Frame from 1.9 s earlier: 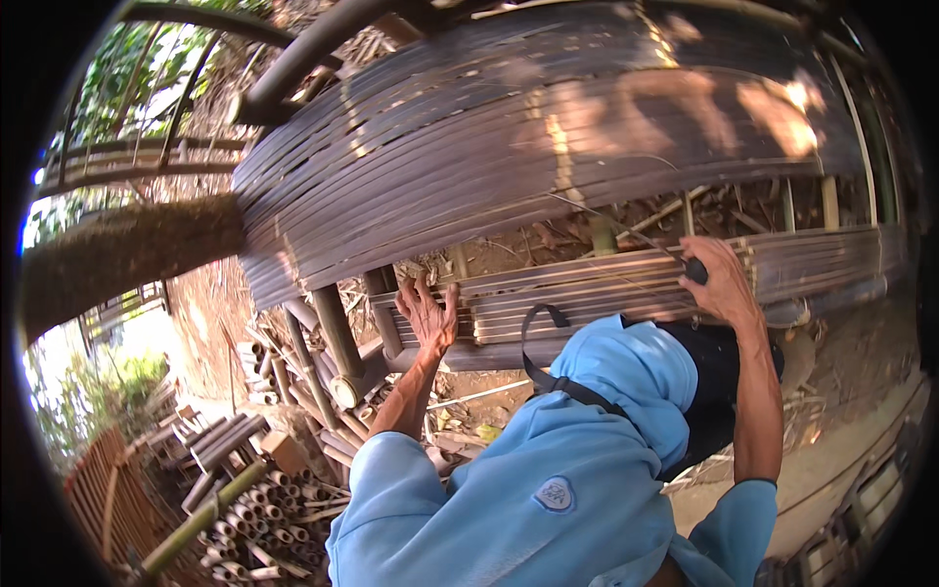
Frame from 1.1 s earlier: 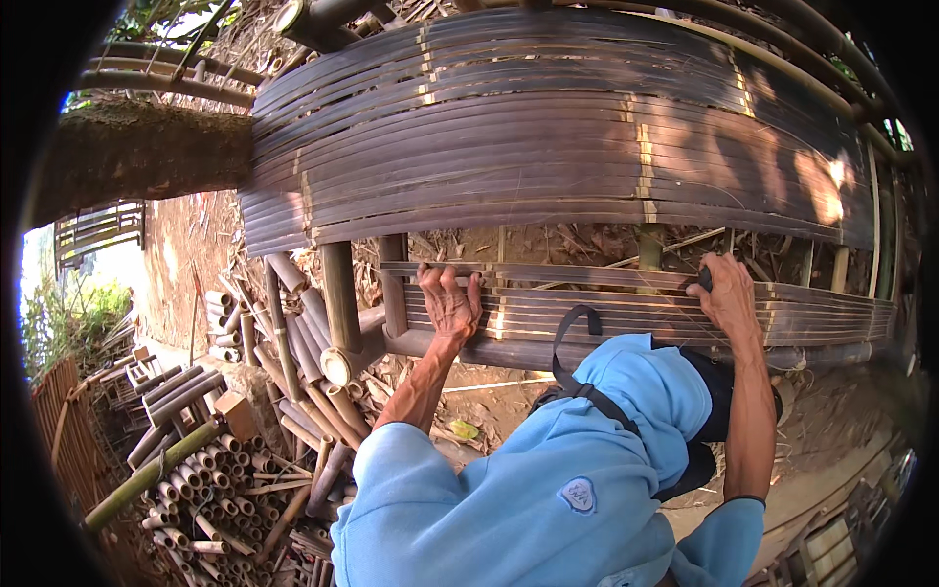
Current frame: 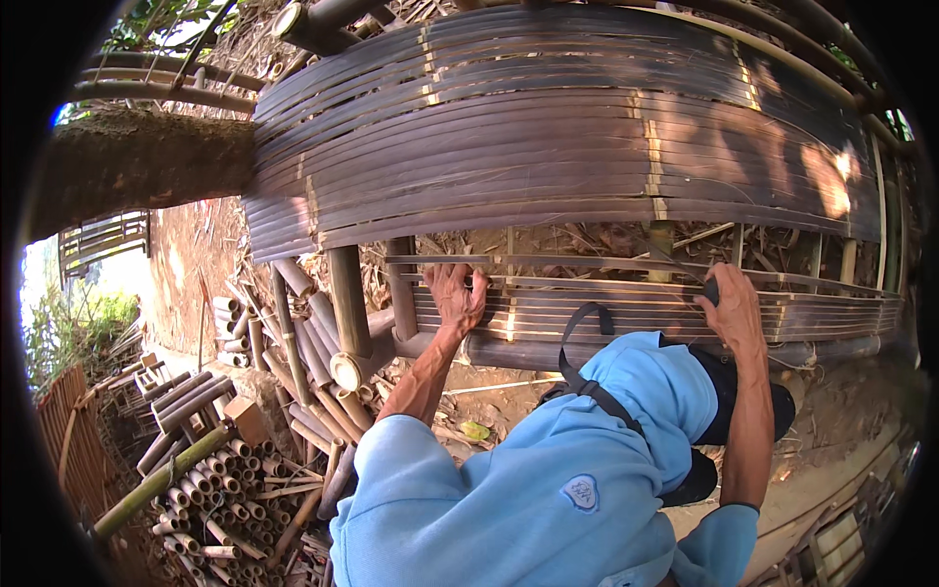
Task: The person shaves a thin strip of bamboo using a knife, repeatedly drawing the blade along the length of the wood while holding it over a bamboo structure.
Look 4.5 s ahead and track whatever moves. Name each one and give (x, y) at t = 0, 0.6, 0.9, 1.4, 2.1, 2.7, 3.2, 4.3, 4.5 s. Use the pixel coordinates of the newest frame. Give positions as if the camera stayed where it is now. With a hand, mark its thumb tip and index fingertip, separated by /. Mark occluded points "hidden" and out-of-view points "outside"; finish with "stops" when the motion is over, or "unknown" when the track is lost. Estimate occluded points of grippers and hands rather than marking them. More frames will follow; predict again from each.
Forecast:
long knife with black handle: (668, 263) (661, 266) (661, 274) (648, 297) (637, 287) (637, 276) hidden (737, 343) (833, 360)
dark bamboo slat: (609, 263) (614, 265) (615, 264) (610, 278) (615, 287) (616, 279) hidden (774, 282) (774, 282)
left hand: (477, 272)/(468, 271) (482, 277)/(470, 274) (485, 299)/(470, 286) (477, 261)/(467, 263) (484, 267)/(475, 270) (476, 264)/(469, 268) (467, 245)/(450, 233) (652, 287)/(655, 261) (720, 301)/(736, 277)
right hand: (704, 301)/(714, 280) (717, 314)/(726, 289) (722, 310)/(725, 290) (705, 313)/(703, 298) (703, 313)/(701, 296) (696, 307)/(697, 293) (683, 275)/(684, 267) (758, 391)/(771, 370) (825, 416)/(844, 389)

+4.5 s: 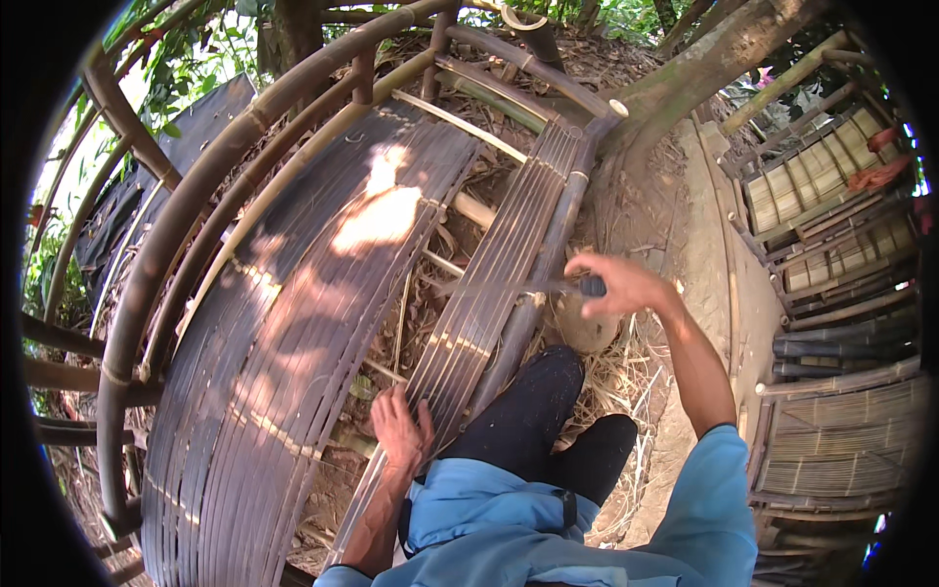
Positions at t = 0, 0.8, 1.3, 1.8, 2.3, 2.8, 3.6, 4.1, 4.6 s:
long knife with black handle: (528, 288) (561, 153) (539, 168) (591, 264) (603, 284) (581, 263) (633, 309) (694, 365) (646, 439)
long thin pale bamboo strip: hidden hidden hidden hidden (382, 278) (365, 213) (436, 246) (472, 195) (554, 124)
left hand: (421, 402)/(404, 383) (467, 288)/(459, 305) (467, 304)/(450, 299) (380, 377)/(373, 373) (353, 355)/(350, 332) (360, 228)/(360, 213) (523, 280)/(529, 268) (388, 160)/(407, 181) (457, 2)/(504, 57)
right hand: (583, 310)/(566, 276) (545, 157)/(546, 158) (559, 197)/(567, 189) (599, 315)/(609, 313) (606, 331)/(613, 332) (578, 304)/(592, 288) (629, 304)/(617, 302) (688, 349)/(685, 350) (638, 431)/(637, 427)

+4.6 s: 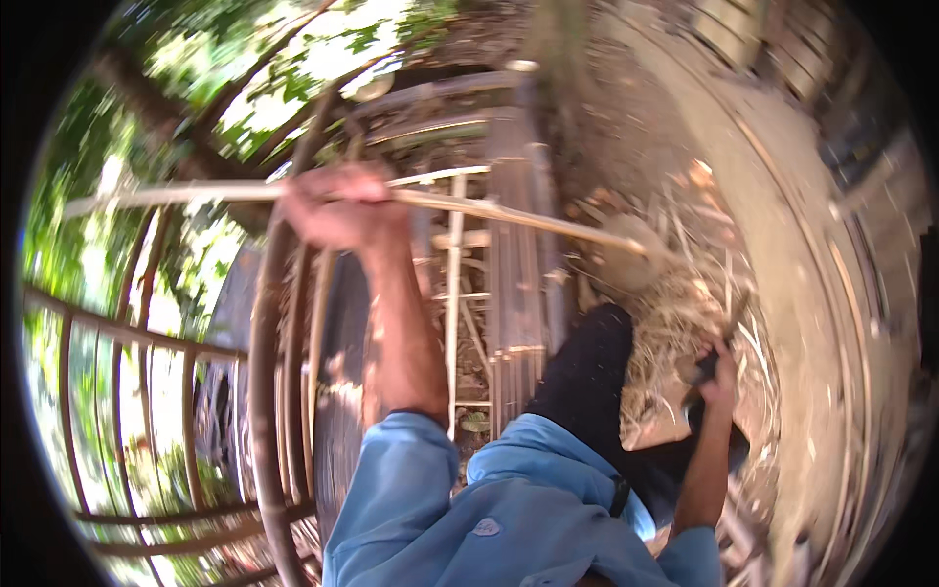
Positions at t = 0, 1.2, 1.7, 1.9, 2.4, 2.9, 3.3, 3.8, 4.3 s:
long knife with black handle: (725, 335) (683, 296) (677, 255) (685, 269) (669, 293) (642, 287) (605, 242) (640, 262) (627, 275)
long thin pale bamboo strip: (389, 195) (740, 278) (720, 296) (726, 293) (697, 218) (551, 218) (618, 236) (600, 246) (553, 266)
left hand: (268, 199)/(319, 198) (729, 262)/(723, 277) (704, 369)/(714, 327) (716, 356)/(729, 318) (685, 194)/(694, 201) outside (651, 141)/(644, 179) (678, 134)/(675, 161) (576, 90)/(580, 135)
right hand: (711, 332)/(711, 328) (672, 348)/(691, 331) (666, 341)/(689, 327) (674, 336)/(689, 331) (663, 313)/(673, 312) (646, 334)/(660, 328) (626, 298)/(640, 294) (638, 302)/(642, 302) (625, 306)/(636, 306)

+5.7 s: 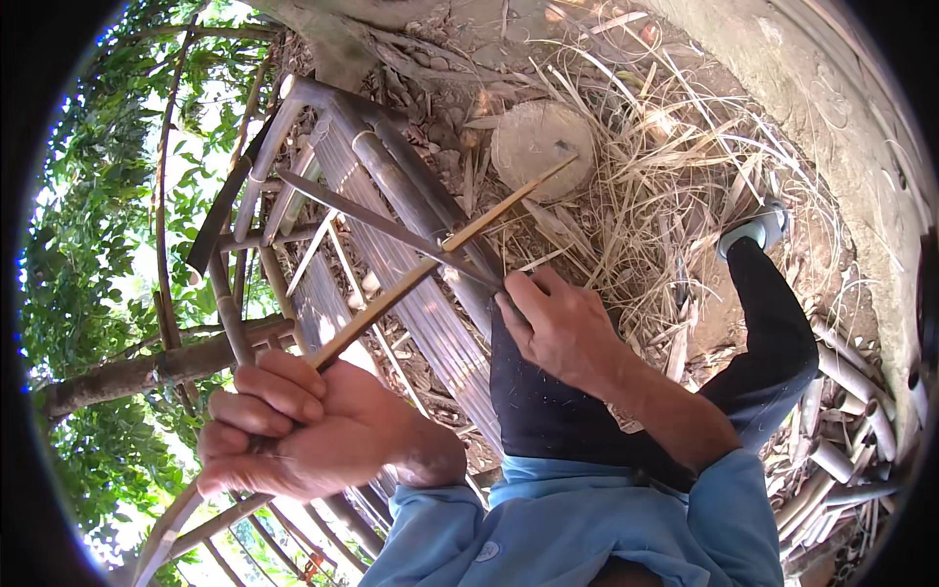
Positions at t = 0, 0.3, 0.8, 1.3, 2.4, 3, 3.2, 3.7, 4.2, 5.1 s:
long knife with black handle: (411, 239) (495, 193) (468, 201) (519, 171) (411, 223) (450, 216) (491, 191) (459, 219) (590, 192) (363, 343)
long thin pale bamboo strip: (352, 332) (361, 302) (391, 276) (387, 270) (345, 315) (356, 279) (383, 276) (395, 272) (407, 261) (373, 293)
left hand: (202, 496)/(252, 443) (183, 467)/(234, 426) (170, 445)/(213, 432) (157, 431)/(191, 415) (208, 477)/(239, 429) (187, 436)/(227, 408) (193, 445)/(231, 419) (188, 429)/(218, 418) (172, 410)/(198, 415) (207, 441)/(235, 408)
right hand: (500, 323)/(502, 304) (533, 261)/(536, 242) (523, 263)/(530, 258) (556, 224)/(560, 218) (501, 303)/(517, 293) (517, 271)/(523, 267) (539, 252)/(546, 247) (548, 237)/(551, 234) (611, 223)/(613, 214) (501, 335)/(495, 316)

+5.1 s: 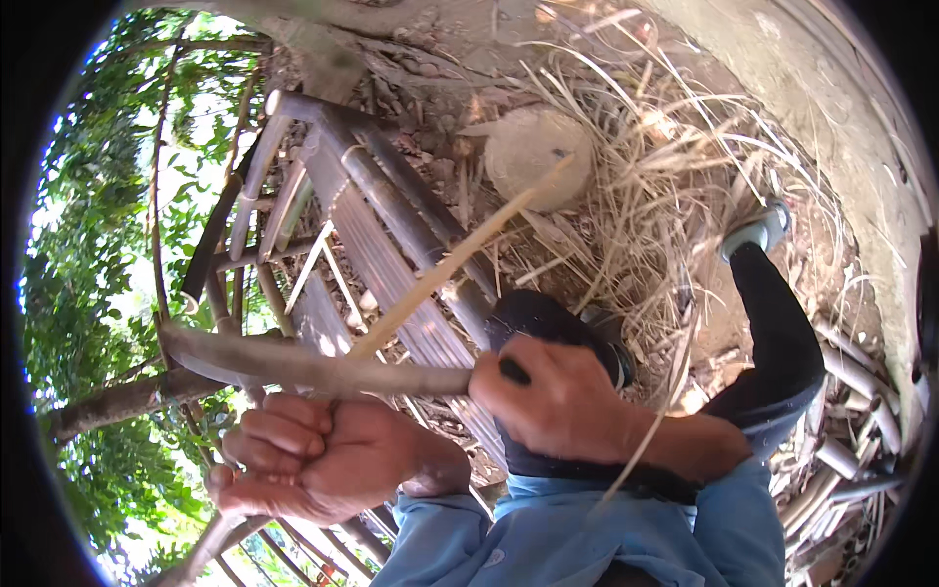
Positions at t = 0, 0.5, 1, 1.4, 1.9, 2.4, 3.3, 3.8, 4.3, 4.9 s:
long knife with black handle: (367, 376) (510, 182) (545, 189) (617, 207) (422, 267) (475, 249) (409, 302) (544, 173) (599, 184) (605, 185)
long thin pale bamboo strip: (374, 338) (400, 299) (410, 284) (355, 316) (379, 358) (403, 323) (424, 287) (421, 278) (430, 268) (402, 249)
left hand: (218, 497)/(243, 464) (220, 487)/(243, 471) (199, 464)/(238, 467) (201, 482)/(205, 448) (252, 546)/(278, 498) (240, 540)/(273, 500) (213, 513)/(260, 492) (213, 504)/(251, 486) (184, 501)/(225, 477) (138, 444)/(178, 429)
right hand: (508, 363)/(502, 345) (561, 252)/(565, 244) (595, 226)/(588, 217) (632, 240)/(634, 225) (527, 352)/(523, 332) (552, 268)/(554, 258) (521, 308)/(515, 292) (565, 242)/(570, 238) (611, 220)/(616, 212) (618, 223)/(624, 207)

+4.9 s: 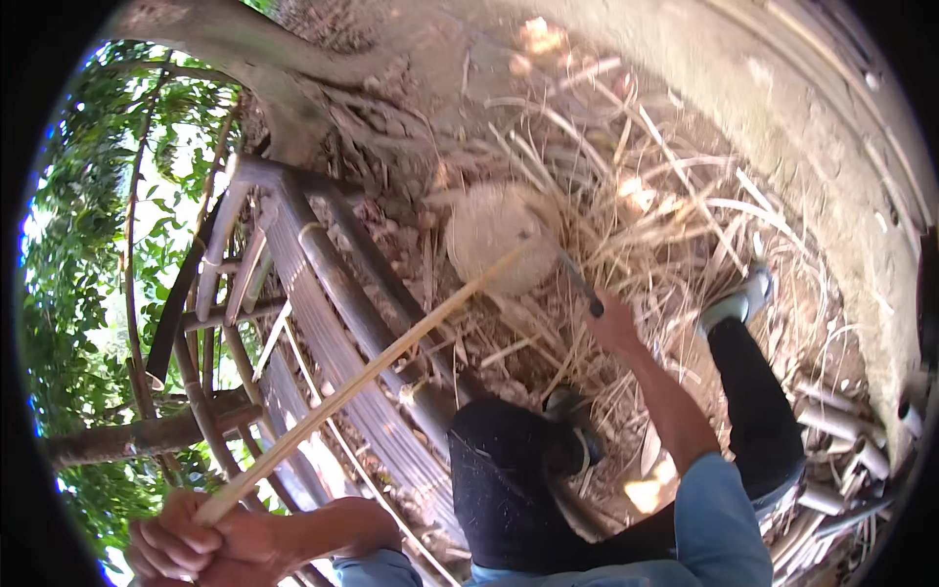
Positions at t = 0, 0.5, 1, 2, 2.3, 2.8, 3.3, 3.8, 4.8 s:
long knife with black handle: (569, 267) hidden hidden (635, 389) (467, 510) (744, 240) (469, 498) (820, 218) (555, 426)
long thin pale bamboo strip: (337, 399) (210, 314) (165, 391) (390, 490) (479, 520) (521, 480) (480, 486) (547, 464) (501, 489)

